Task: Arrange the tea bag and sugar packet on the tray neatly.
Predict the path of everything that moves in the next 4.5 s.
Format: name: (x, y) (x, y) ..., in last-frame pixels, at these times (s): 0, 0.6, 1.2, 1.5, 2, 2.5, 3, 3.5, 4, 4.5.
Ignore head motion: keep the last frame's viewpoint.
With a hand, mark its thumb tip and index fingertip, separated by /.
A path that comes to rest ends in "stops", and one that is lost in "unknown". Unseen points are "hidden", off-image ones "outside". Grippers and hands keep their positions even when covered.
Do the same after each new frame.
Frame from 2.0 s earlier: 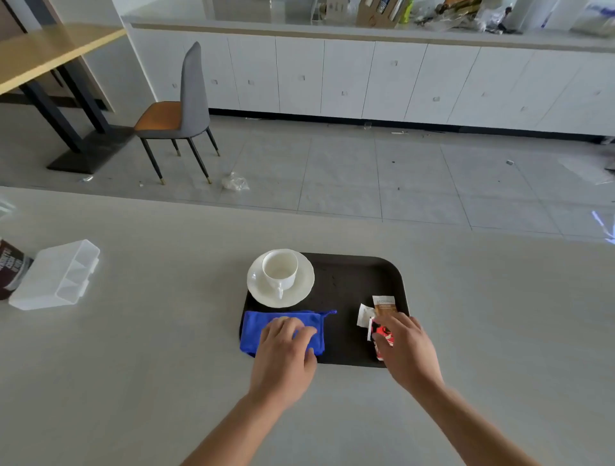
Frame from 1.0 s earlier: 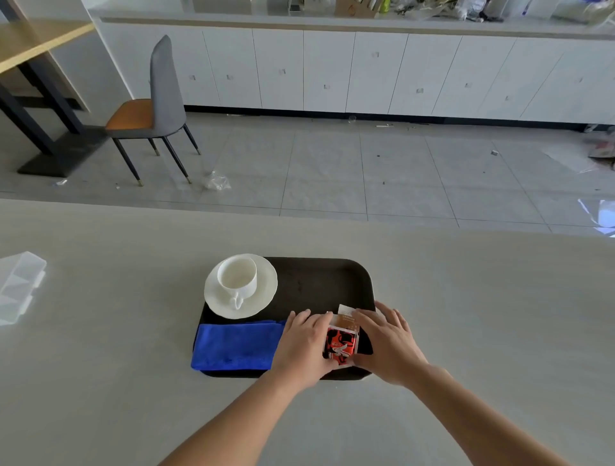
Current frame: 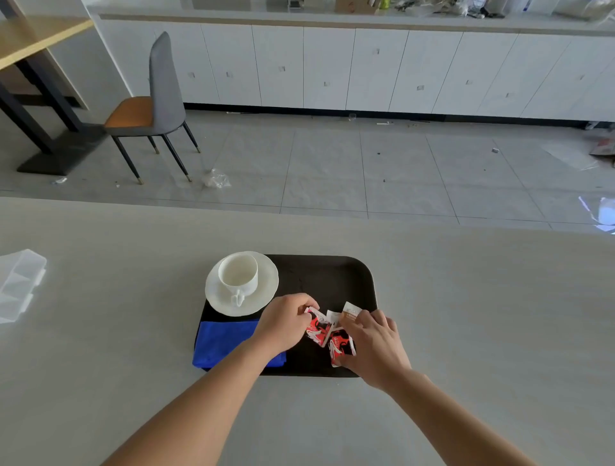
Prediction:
red and black tea bag: (318, 327) (319, 348) (317, 354) hidden hidden hidden hidden hidden hidden hidden
red and black tea bag: (340, 347) (346, 343) (319, 351) (319, 349) (317, 356) (317, 356) (317, 356) (317, 356) (322, 348) (320, 349)
brown and white sugar packet: (333, 318) (333, 318) (333, 318) (333, 318) (335, 322) (335, 325) (331, 311) (344, 306) (360, 323) (354, 330)
brown and white sugar packet: (352, 311) (352, 311) (352, 311) (352, 311) (353, 326) (355, 329) (357, 327) (352, 332) (352, 332) hidden
left hand: (306, 312)/(319, 309) (312, 327)/(324, 310) (298, 325)/(315, 312) (328, 349)/(324, 328) (334, 320)/(324, 307) (319, 315)/(327, 306) (319, 298)/(318, 304) (330, 293)/(335, 302) (335, 351)/(328, 320) (329, 358)/(318, 324)
right hand: (332, 357)/(338, 322) (359, 326)/(351, 321) (331, 331)/(323, 320) (330, 344)/(319, 333) (350, 338)/(349, 302) (356, 338)/(349, 309) (355, 340)/(354, 303) (345, 313)/(342, 308) (372, 314)/(361, 303) (352, 329)/(349, 303)

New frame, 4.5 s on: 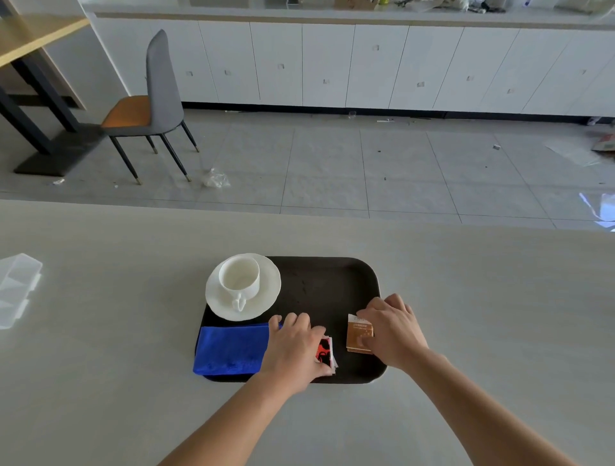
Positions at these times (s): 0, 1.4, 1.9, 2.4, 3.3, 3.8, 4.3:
brown and white sugar packet: (359, 333) (346, 353) (350, 352) stops
left hand: (334, 363)/(322, 328) (315, 362)/(307, 334) (332, 364)/(307, 338) (321, 359)/(315, 326) (326, 348)/(315, 333) (321, 345)/(315, 330) (324, 341)/(318, 330)
right hand: (357, 333)/(354, 306) (352, 348)/(353, 319) (351, 359)/(351, 328) (355, 344)/(346, 327) (355, 343)/(350, 329) (360, 340)/(350, 327) (360, 341)/(349, 327)

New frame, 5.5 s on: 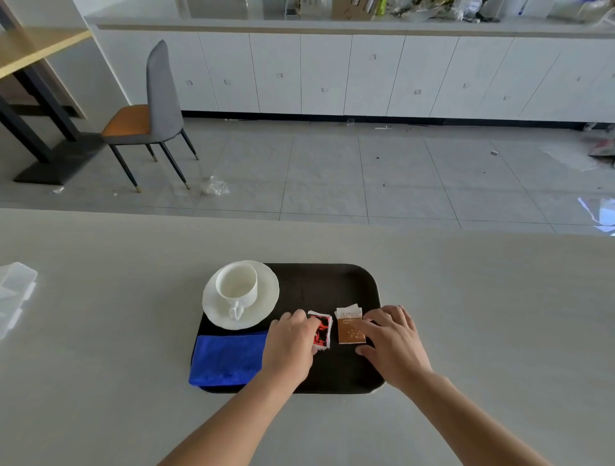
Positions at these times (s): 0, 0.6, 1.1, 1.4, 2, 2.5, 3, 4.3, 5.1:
red and black tea bag: (321, 331) (320, 319) (325, 297) (326, 287) (326, 289) (324, 286) (324, 281) stops
brown and white sugar packet: (351, 327) (347, 319) (349, 299) (348, 291) (348, 296) (347, 290) (346, 282) stops
left hand: (318, 340)/(319, 317) (323, 327)/(321, 311) (325, 306)/(325, 291) (327, 295)/(326, 283) (325, 298)/(328, 284) (323, 298)/(324, 285) stops
right hand: (356, 353)/(351, 327) (357, 332)/(350, 322) (359, 313)/(354, 303) (361, 307)/(355, 295) (346, 310)/(350, 295) (342, 308)/(347, 288) (346, 299)/(349, 281) (349, 298)/(353, 286) (351, 299)/(352, 285)

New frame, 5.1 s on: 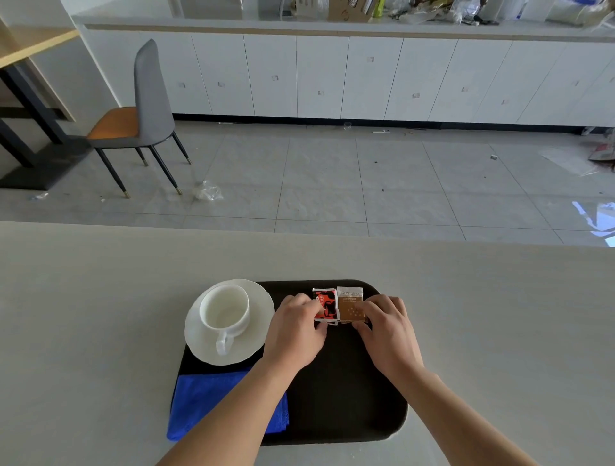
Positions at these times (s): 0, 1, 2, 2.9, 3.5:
right hand: (357, 325)/(359, 308) (339, 321)/(342, 304) (353, 323)/(350, 304) (350, 315)/(350, 307) (359, 322)/(359, 305)

